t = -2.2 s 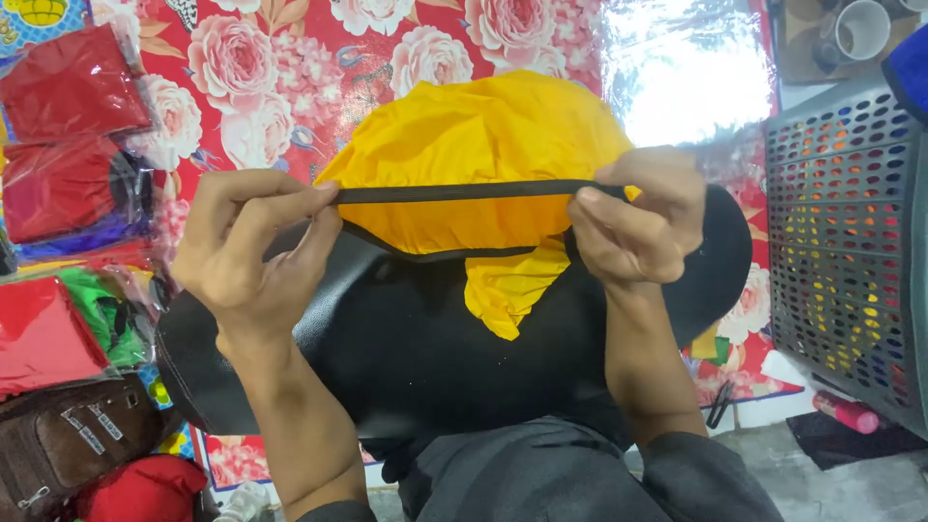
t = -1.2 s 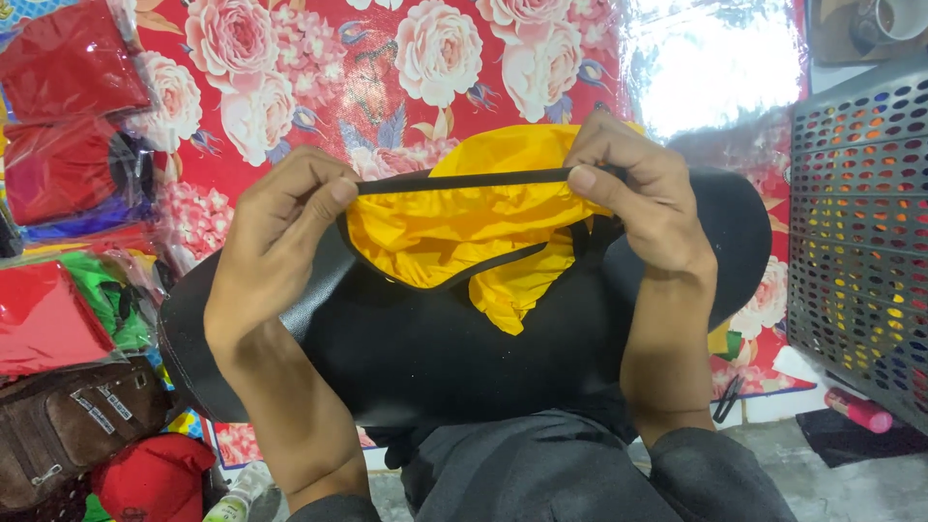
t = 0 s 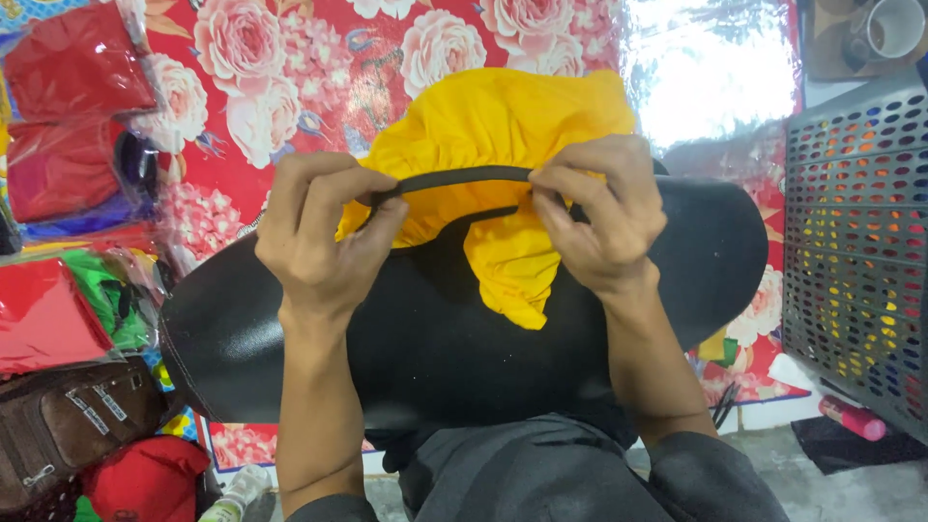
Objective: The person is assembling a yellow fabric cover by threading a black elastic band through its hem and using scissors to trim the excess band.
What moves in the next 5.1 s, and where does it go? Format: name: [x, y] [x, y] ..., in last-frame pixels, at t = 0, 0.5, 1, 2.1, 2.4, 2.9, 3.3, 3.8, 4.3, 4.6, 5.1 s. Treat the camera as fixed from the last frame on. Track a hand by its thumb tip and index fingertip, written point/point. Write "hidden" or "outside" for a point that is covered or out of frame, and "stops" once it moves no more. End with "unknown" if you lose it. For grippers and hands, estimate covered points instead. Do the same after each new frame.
yellow fabric cover with black elastic trim: [486, 162] [486, 159] [487, 163] [486, 187] [500, 188] [491, 199] [485, 256] [506, 288] [529, 276] [525, 270] [519, 273]
left hand: [388, 170]/[372, 175] [329, 164]/[323, 194] [298, 189]/[293, 226] [375, 192]/[383, 194] [361, 183]/[367, 204] [401, 205]/[405, 227] [509, 298]/[490, 215] [537, 307]/[541, 283] [555, 307]/[556, 285] [555, 307]/[556, 284] [562, 316]/[566, 292]
right hand: [528, 179]/[548, 172] [601, 150]/[609, 152] [610, 150]/[630, 150] [592, 162]/[563, 166] [601, 187]/[577, 193] [539, 235]/[517, 211] [553, 227]/[533, 240] [584, 302]/[559, 288] [564, 317]/[581, 288] [562, 313]/[579, 298] [574, 310]/[585, 290]

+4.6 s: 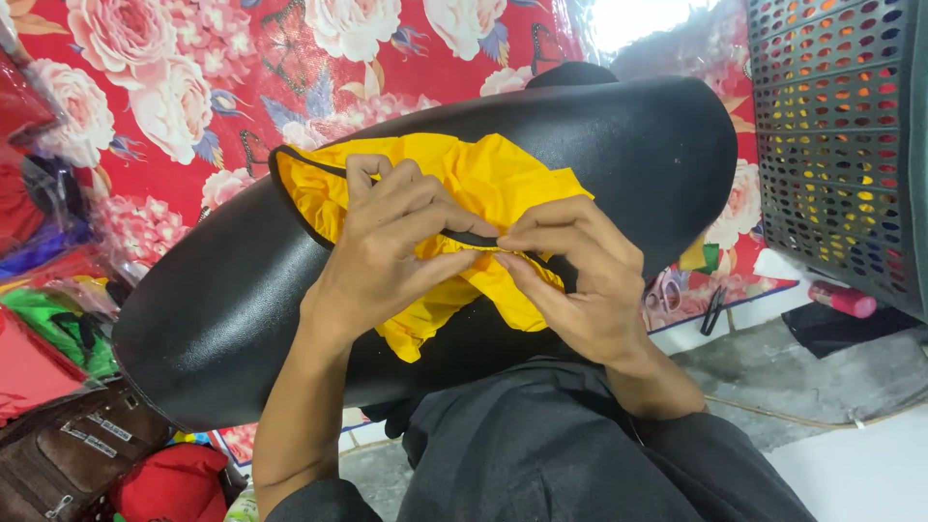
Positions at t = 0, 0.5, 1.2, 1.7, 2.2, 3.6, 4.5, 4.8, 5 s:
yellow fabric cover with black elastic trim: [450, 220] [445, 224] [477, 212] [486, 209] [451, 216] stops
pink-handled scissors: [666, 290] [666, 290] [666, 290] [666, 290] [664, 303] [605, 269] stops
left hand: [491, 253]/[485, 228] [495, 261]/[494, 235] [504, 252]/[501, 233] [498, 237]/[484, 225] [497, 241]/[492, 218] [470, 232]/[476, 218] stops
right hand: [498, 258]/[510, 239] [513, 252]/[520, 228] [525, 262]/[547, 244] [699, 303]/[685, 298] [663, 316]/[670, 313] [638, 316]/[625, 283] [648, 318]/[629, 280] [642, 318]/[627, 282] [640, 319]/[627, 281]

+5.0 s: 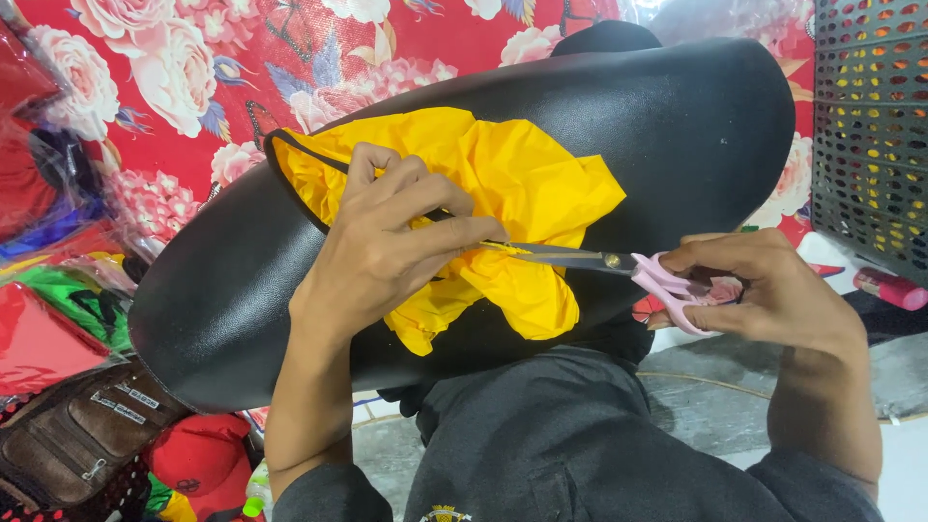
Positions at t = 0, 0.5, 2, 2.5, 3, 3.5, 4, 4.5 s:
pink-handled scissors: [625, 264] [625, 262] [622, 266] [617, 270] [614, 272] [608, 269] stops
left hand: [479, 221]/[494, 222] [478, 223]/[495, 223] [476, 228]/[493, 226] [480, 226]/[491, 225] [479, 228]/[490, 226] [480, 226]/[489, 227] [481, 232]/[482, 224] [485, 240]/[485, 225]
right hand: [668, 318]/[655, 275] [676, 312]/[660, 267] [666, 311]/[660, 281] [646, 322]/[643, 280] [650, 324]/[639, 283] [651, 319]/[637, 281] [636, 321]/[628, 279] [631, 318]/[634, 283]

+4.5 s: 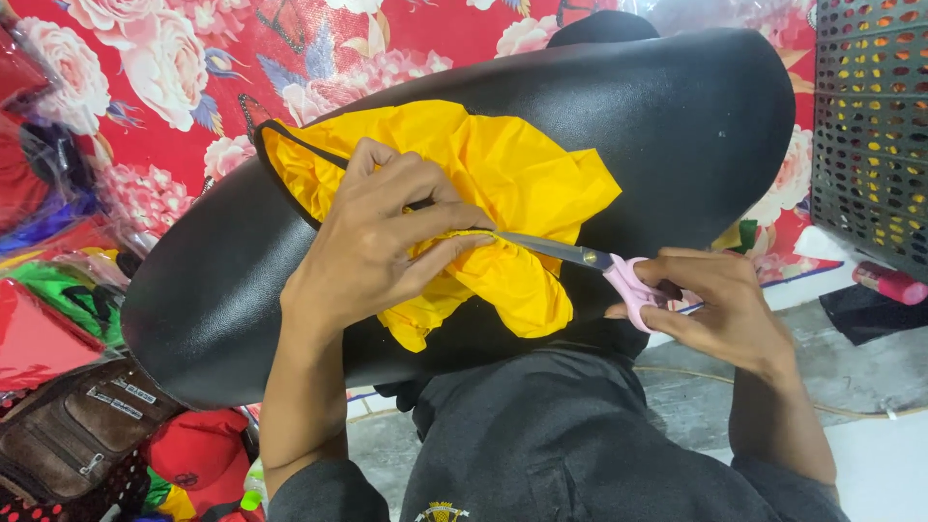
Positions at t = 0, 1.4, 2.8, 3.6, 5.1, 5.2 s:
yellow fabric cover with black elastic trim: [452, 200] [452, 199] [453, 199] [472, 209] [436, 193] [453, 203]
pink-handled scissors: [603, 262] [610, 268] [779, 237] hidden [697, 266] [697, 266]
left hand: [480, 235]/[481, 219] [482, 240]/[493, 231] [481, 251]/[482, 232] [468, 244]/[476, 228] [166, 251]/[152, 265] [227, 280]/[228, 298]
right hand: [629, 314]/[632, 278] [634, 320]/[633, 279] [777, 268]/[787, 253] [691, 258]/[702, 250] [538, 257]/[549, 280] [539, 278]/[553, 287]

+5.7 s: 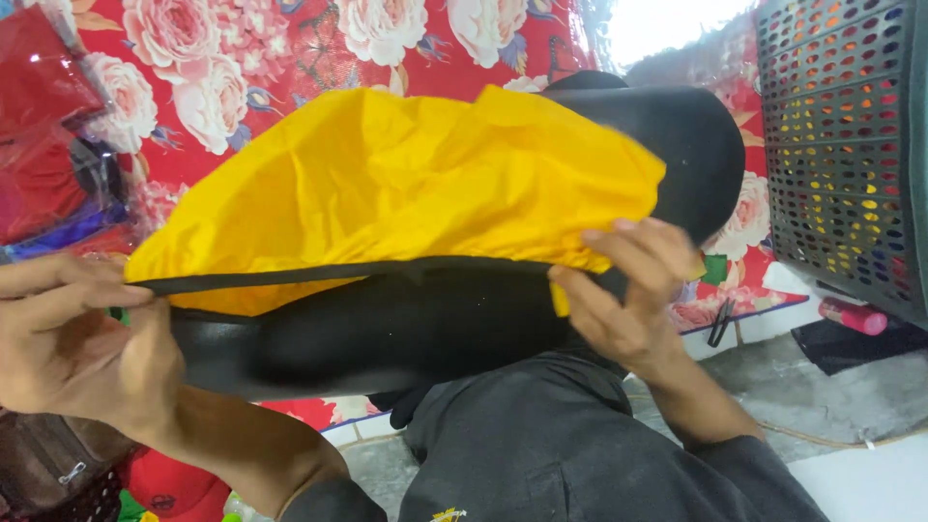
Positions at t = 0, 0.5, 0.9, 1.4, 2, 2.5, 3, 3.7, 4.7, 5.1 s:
yellow fabric cover with black elastic trim: [413, 196] [379, 224] [368, 231] [360, 221] [369, 210] [355, 217] [379, 210] [464, 200] stops
pink-handled scissors: [673, 287] [673, 287] [673, 287] [673, 287] [673, 287] [673, 287] [673, 287] [673, 287] [748, 260] [759, 267]
left hand: [128, 268]/[142, 293] [159, 310]/[167, 306] [194, 320]/[202, 305] [367, 298]/[297, 234] [390, 244]/[386, 223] [412, 244]/[403, 230] [446, 256]/[433, 245] [473, 241]/[471, 226] stops
right hand: [567, 265]/[559, 270] [548, 300]/[570, 205] [420, 254]/[399, 236] [428, 234]/[417, 227] [443, 231]/[444, 212] [433, 233]/[436, 230] [453, 248]/[453, 243] [744, 295]/[734, 280] [721, 275]/[746, 287] [739, 282]/[762, 293]

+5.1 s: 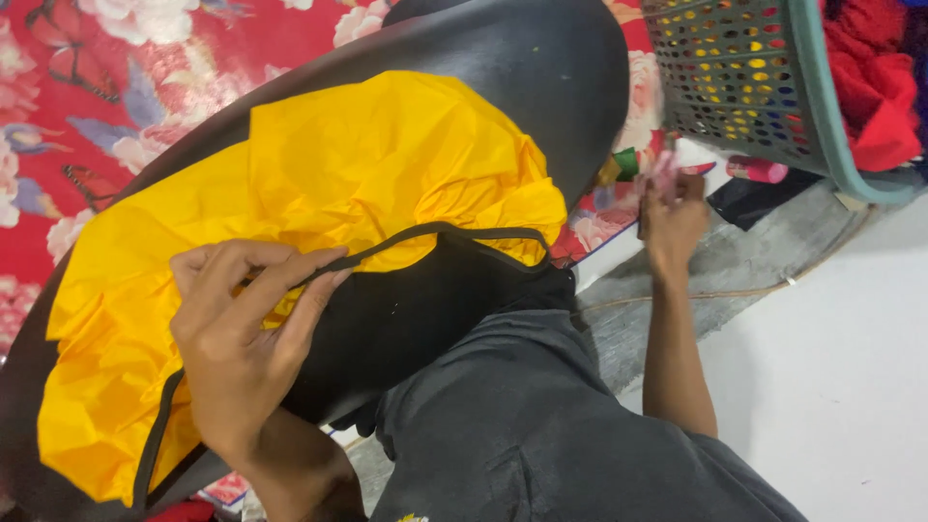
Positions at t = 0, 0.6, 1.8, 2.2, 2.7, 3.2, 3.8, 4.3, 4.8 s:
yellow fabric cover with black elastic trim: [297, 232] [248, 251] [246, 246] [243, 245] [242, 245] [265, 244] [278, 247] [255, 261] [240, 266]
pink-handled scissors: [664, 162] [510, 238] [497, 240] [497, 240] [518, 229] [709, 131] [665, 139] [655, 139] [626, 172]
left hand: [343, 267]/[333, 255] [328, 285]/[322, 267] [324, 283]/[319, 264] [321, 281]/[317, 264] [320, 282]/[317, 267] [350, 299]/[322, 280] [305, 276]/[318, 280] [306, 333]/[340, 305] [304, 332]/[326, 294]
right hand: [649, 177]/[673, 181] [562, 279]/[540, 236] [548, 280]/[525, 243] [545, 283]/[524, 243] [553, 273]/[537, 234] [685, 161]/[706, 169] [661, 166]/[674, 167] [667, 172]/[659, 167] [704, 117]/[713, 136]

